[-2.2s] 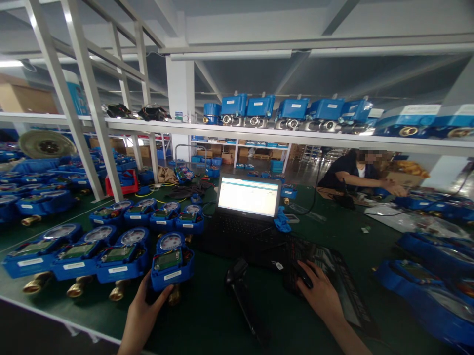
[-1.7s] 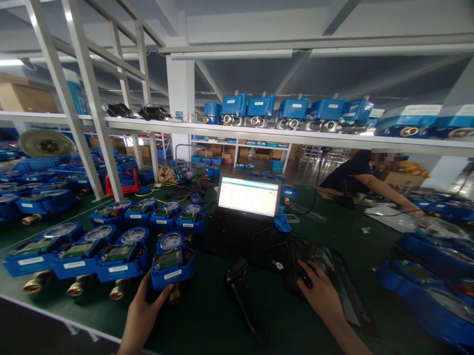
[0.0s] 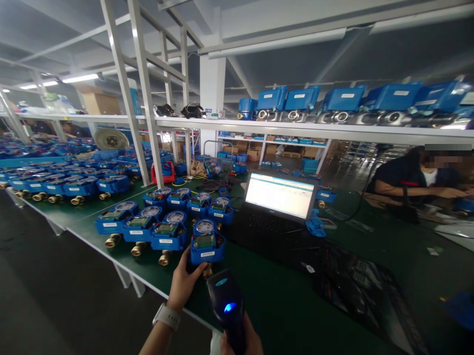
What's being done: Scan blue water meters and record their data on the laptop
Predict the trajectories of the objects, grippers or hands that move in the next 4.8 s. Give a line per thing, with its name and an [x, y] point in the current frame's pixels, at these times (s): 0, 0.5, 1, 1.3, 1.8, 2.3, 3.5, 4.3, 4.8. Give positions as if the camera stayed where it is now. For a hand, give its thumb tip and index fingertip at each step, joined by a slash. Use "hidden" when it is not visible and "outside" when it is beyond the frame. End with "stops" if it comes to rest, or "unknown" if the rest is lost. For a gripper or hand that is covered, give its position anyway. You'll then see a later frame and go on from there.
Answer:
black computer mouse: [353, 295] [353, 295] [338, 285] [341, 285] [342, 285] [342, 284] [337, 285] [343, 285] [343, 285]

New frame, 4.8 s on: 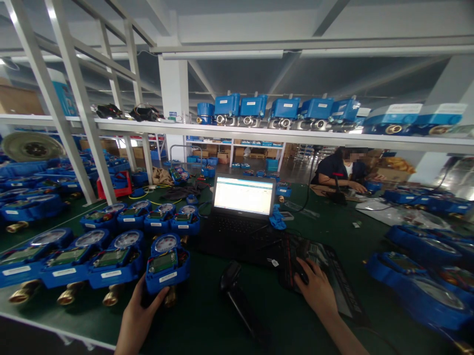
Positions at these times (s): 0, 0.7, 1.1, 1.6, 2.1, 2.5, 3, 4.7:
left hand: [164, 285]/[146, 275] [164, 284]/[147, 274] [165, 285]/[146, 274] [165, 284]/[146, 274] [164, 285]/[145, 274] [164, 284]/[146, 273] [164, 284]/[145, 274] [151, 278]/[149, 269]
right hand: [298, 272]/[297, 259] [298, 273]/[297, 260] [298, 274]/[296, 260] [297, 275]/[295, 261] [297, 274]/[295, 260] [297, 274]/[296, 261] [297, 274]/[295, 258] [304, 281]/[295, 277]

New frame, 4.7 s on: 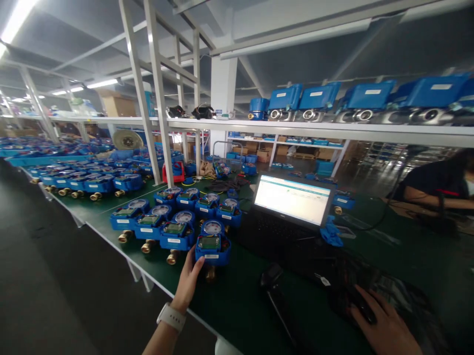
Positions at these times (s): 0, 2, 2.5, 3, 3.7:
black computer mouse: [362, 306] [374, 310] stops
blue water meter with brass fitting: outside outside outside outside [246, 264]
right hand: [365, 315]/[350, 305] outside unknown

